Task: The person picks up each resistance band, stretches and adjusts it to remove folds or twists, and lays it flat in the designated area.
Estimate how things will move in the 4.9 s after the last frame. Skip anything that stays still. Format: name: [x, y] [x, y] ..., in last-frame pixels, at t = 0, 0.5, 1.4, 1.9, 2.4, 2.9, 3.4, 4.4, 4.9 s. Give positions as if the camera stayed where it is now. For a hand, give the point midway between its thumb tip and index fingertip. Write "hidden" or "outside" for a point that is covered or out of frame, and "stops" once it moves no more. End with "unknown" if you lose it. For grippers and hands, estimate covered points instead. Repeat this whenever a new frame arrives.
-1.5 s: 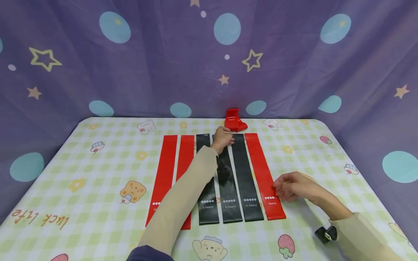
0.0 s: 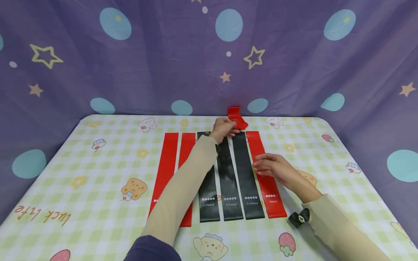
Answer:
red resistance band: [237, 120] [240, 123] [237, 127] [236, 129] [236, 136] [239, 147] [242, 156] [248, 166] [257, 167]
left hand: [230, 124] [233, 130] [233, 141] [231, 146] [239, 161] [240, 171] [241, 184] [251, 205] [254, 211]
right hand: [252, 159] [246, 141] [240, 140] [235, 139] [234, 137] [234, 135] [235, 134] [244, 129] [253, 127]

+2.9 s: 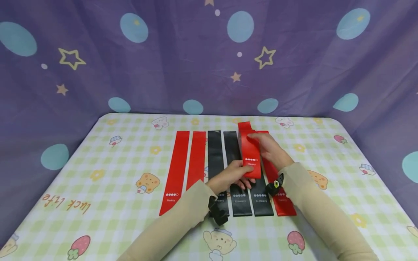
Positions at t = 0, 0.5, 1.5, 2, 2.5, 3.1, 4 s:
red resistance band: [249, 145] [252, 154] [258, 164] [266, 165] [273, 166] [290, 167] hidden
left hand: [249, 169] [250, 181] [260, 201] [262, 207] [275, 208] [297, 210] unknown
right hand: [244, 134] [245, 132] [254, 128] [263, 127] [270, 126] [280, 128] unknown

